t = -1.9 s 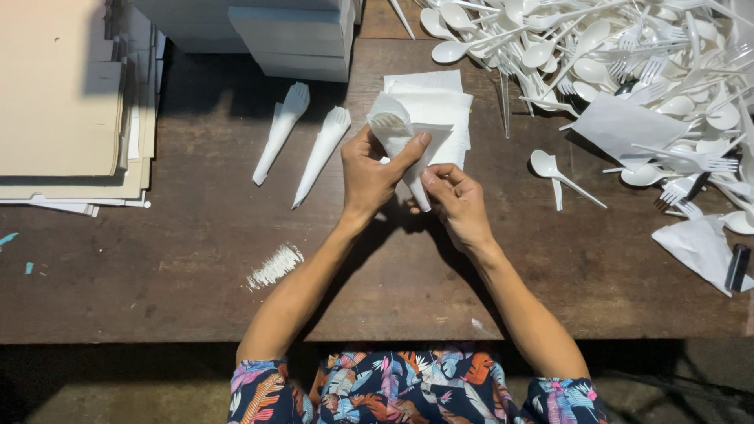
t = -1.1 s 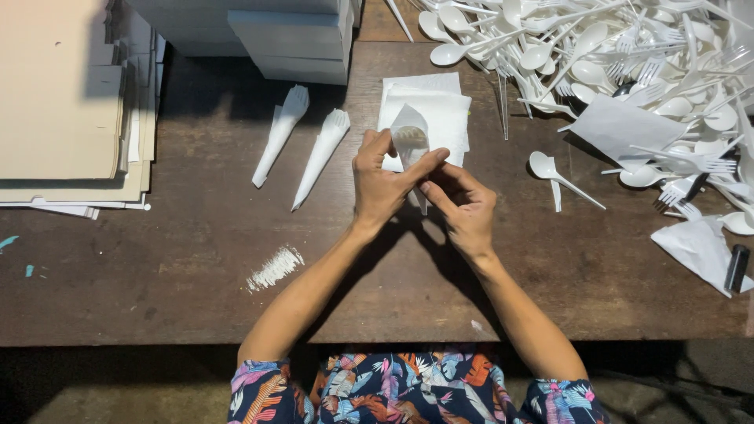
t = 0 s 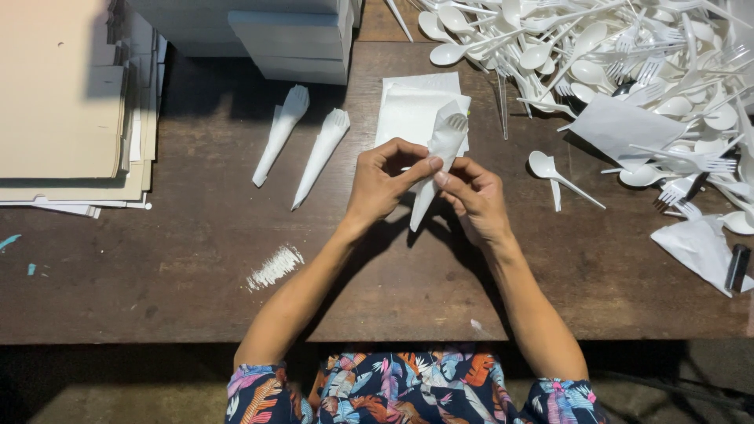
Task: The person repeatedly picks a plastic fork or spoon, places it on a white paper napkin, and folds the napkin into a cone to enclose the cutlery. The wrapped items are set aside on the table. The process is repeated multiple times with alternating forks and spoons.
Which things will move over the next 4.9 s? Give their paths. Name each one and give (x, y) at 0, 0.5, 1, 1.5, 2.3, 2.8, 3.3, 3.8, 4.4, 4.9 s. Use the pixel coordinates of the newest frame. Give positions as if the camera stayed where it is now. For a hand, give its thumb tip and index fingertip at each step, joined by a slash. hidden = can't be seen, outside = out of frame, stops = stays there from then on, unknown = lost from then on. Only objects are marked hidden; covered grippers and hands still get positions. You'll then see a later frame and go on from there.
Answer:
napkin-wrapped cutlery bundle: (437, 163) (423, 177) (414, 187) (256, 141) (248, 120) stops
white paper napkin: (417, 124) (417, 124) (417, 124) (417, 124) (417, 124) (417, 124) (423, 131) (422, 129) (423, 140) (422, 163)
left hand: (438, 162)/(427, 150) (420, 192)/(411, 173) (409, 201)/(405, 179) (253, 156)/(244, 140) (250, 125)/(241, 114) (231, 105)/(216, 92) (396, 169)/(393, 159) (395, 158)/(399, 154) (400, 132)/(406, 127) (402, 144)/(409, 129)
right hand: (436, 174)/(439, 163) (435, 171)/(439, 179) (431, 160)/(436, 157) (420, 171)/(424, 155) (329, 232)/(326, 222) (330, 229)/(327, 224) (433, 177)/(435, 162) (438, 170)/(436, 161) (451, 156)/(457, 134) (469, 176)/(461, 165)

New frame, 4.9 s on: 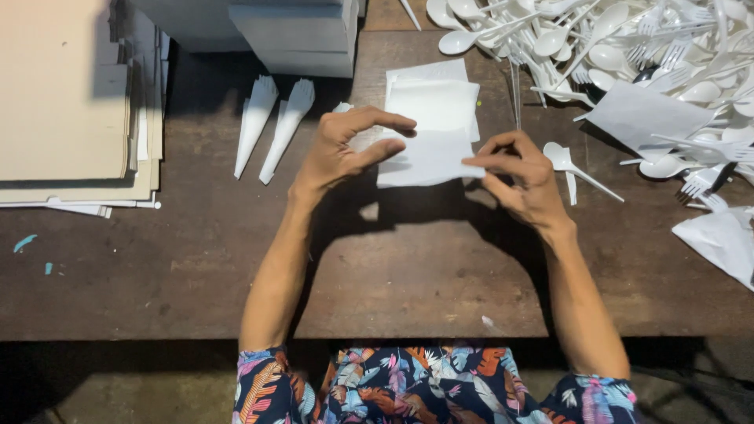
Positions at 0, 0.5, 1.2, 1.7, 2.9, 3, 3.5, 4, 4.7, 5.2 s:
white paper napkin: (429, 159) (430, 233) (426, 243) stops
white plastic spoon: (578, 171) (578, 171) (578, 171) (599, 156) (701, 128) (698, 127) (646, 129) (500, 104) (465, 149) (446, 157)
white plastic fork: hidden hidden hidden hidden (704, 28) (675, 43) (541, 130) (478, 161) (463, 147) (443, 155)
left hand: (407, 145)/(414, 129) (425, 256)/(435, 213) (455, 234)/(452, 199) (572, 104)/(597, 70) (731, 35)/(708, 19) (696, 23)/(698, 36) (579, 98)/(579, 79) (462, 122)/(463, 110) (446, 120)/(428, 80) (427, 131)/(423, 113)
right hand: (478, 173)/(470, 162) (477, 265)/(460, 257) (527, 201)/(525, 187) (594, 159)/(608, 157) (705, 138)/(693, 119) (699, 140)/(692, 119) (645, 142)/(643, 136) (499, 124)/(496, 107) (481, 161)/(464, 145) (458, 174)/(452, 159)

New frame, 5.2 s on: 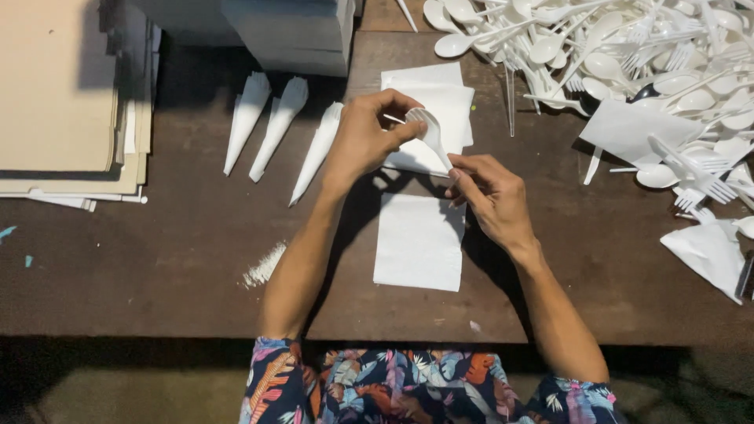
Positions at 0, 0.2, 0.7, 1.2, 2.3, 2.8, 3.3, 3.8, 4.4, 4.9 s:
white paper napkin: (419, 241) (419, 241) (419, 241) (421, 237) (408, 242) (418, 240) (417, 240) (403, 237) (411, 243) (414, 224)
white plastic spoon: (443, 155) (434, 166) (416, 228) (413, 233) (404, 225) (409, 229) (409, 229) hidden hidden hidden
white plastic fork: (441, 153) (433, 162) (416, 227) (414, 232) (407, 225) (413, 228) (412, 228) (401, 218) (409, 221) (417, 211)
left hand: (424, 128)/(421, 110) (413, 139)/(406, 130) (397, 205)/(396, 191) (396, 209)/(393, 187) (395, 209)/(391, 188) (395, 208)/(393, 187) (395, 208)/(391, 187) (396, 209)/(389, 183) (403, 233)/(388, 172) (419, 231)/(377, 149)
right hand: (454, 172)/(449, 158) (450, 182)/(449, 173) (431, 251)/(436, 247) (454, 213)/(463, 209) (417, 243)/(412, 223) (437, 217)/(438, 203) (440, 232)/(446, 213) (396, 258)/(391, 242) (423, 240)/(432, 234) (427, 227)/(436, 228)

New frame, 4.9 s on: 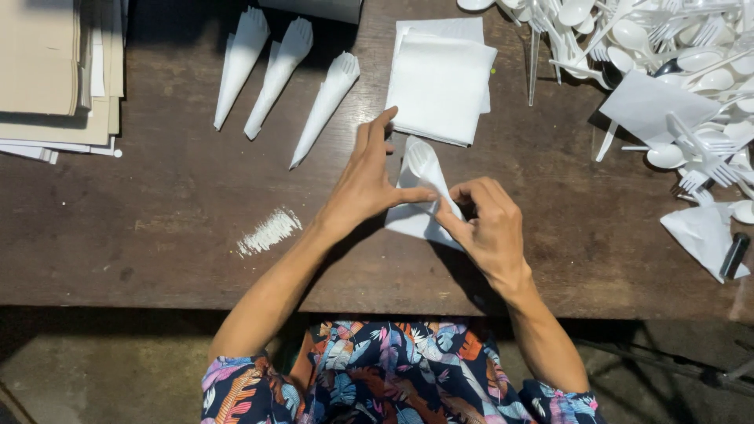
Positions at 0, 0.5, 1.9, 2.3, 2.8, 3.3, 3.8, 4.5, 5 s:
white paper napkin: (423, 198) (420, 188) (422, 169) (422, 166) (439, 159) (440, 178) (428, 152) (415, 153) (416, 164)
left hand: (436, 205)/(394, 113) (439, 195)/(434, 167) (447, 175)/(430, 166) (441, 169)/(423, 164) (437, 163)/(443, 149) (442, 181)/(429, 144) (423, 151)/(407, 141) (430, 160)/(407, 141) (438, 173)/(420, 143)
right hand: (442, 201)/(452, 203) (448, 191)/(457, 194) (438, 183)/(443, 170) (441, 180)/(444, 166) (448, 173)/(450, 159) (437, 194)/(437, 181) (462, 173)/(445, 169) (424, 184)/(437, 155) (420, 194)/(421, 167)

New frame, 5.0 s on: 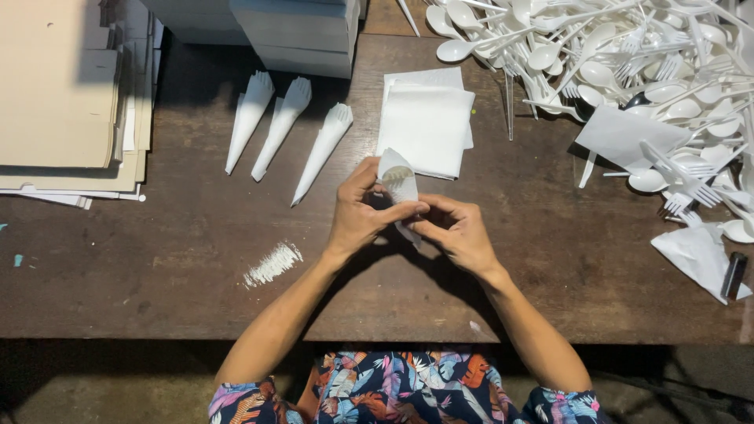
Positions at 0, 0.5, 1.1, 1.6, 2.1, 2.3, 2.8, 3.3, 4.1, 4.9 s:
white paper napkin: (403, 197) (412, 195) (418, 187) (414, 196) (387, 178) (376, 174) (380, 206) (285, 152) (291, 164) (291, 164)
left hand: (422, 204)/(404, 178) (416, 200)/(401, 181) (412, 179)/(411, 179) (412, 191)/(397, 167) (392, 165)/(396, 166) (380, 156)/(385, 158) (406, 214)/(384, 174) (282, 179)/(275, 163) (310, 175)/(292, 162) (387, 153)/(397, 151)
right hand: (410, 224)/(409, 199) (413, 220)/(413, 202) (408, 207)/(414, 191) (411, 220)/(412, 202) (404, 226)/(399, 212) (400, 253)/(391, 243) (395, 179)/(399, 160) (288, 133)/(293, 114) (402, 89)/(403, 76) (456, 162)/(451, 157)

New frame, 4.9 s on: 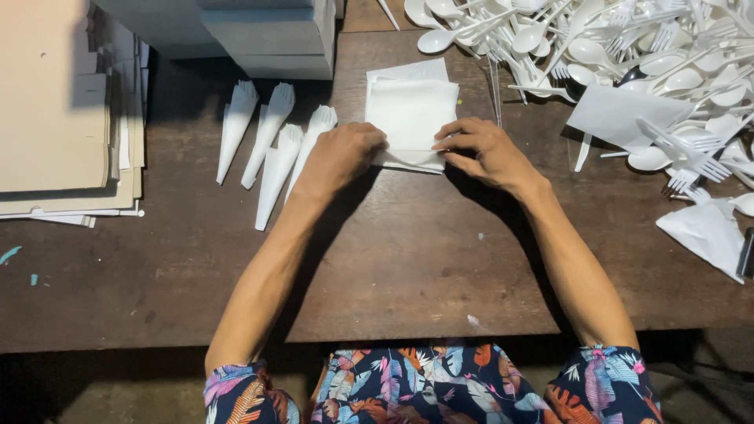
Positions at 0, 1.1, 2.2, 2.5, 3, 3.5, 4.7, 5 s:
white paper napkin: (411, 124) (414, 147) (423, 237) (437, 243) stops
white plastic spoon: hidden hidden hidden hidden (587, 24) (619, 27) (584, 44) (598, 23)
white plastic fork: hidden hidden hidden hidden hidden (662, 39) outside outside
left hand: (373, 153)/(382, 150) (386, 184)/(395, 166) (415, 290)/(395, 206) (437, 270)/(417, 187) (573, 65)/(587, 22) (603, 46)/(612, 9) (601, 29)/(600, 28) (606, 21)/(594, 29)
right hand: (442, 156)/(436, 152) (459, 169)/(453, 164) (439, 268)/(441, 214) (461, 244)/(463, 199) (611, 61)/(617, 21) (645, 55)/(652, 16) outside outside

